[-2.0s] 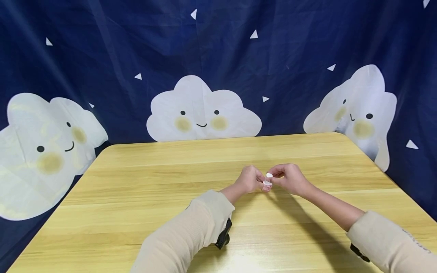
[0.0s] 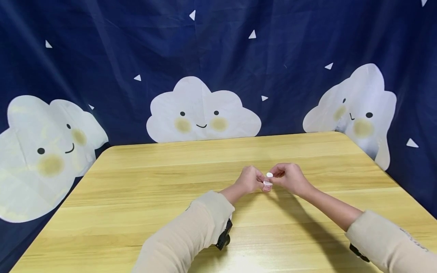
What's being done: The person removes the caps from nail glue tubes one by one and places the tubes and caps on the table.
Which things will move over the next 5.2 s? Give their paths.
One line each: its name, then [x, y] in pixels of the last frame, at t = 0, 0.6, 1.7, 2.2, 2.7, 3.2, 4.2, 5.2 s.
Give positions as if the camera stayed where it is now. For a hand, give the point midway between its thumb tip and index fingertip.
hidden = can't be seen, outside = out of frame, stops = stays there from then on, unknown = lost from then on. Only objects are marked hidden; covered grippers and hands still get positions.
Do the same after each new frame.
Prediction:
white nail glue cap with brush: [270, 176] [270, 175] [272, 173] [272, 174] [276, 174] [281, 175] [284, 179] [280, 185]
right hand: [269, 179] [268, 177] [269, 177] [271, 177] [274, 179] [279, 178] [282, 181] [279, 186]

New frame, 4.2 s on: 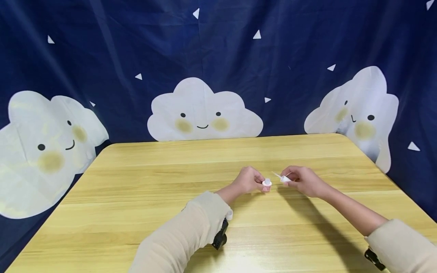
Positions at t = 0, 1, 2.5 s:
left hand: [266, 188] [266, 188] [256, 176]

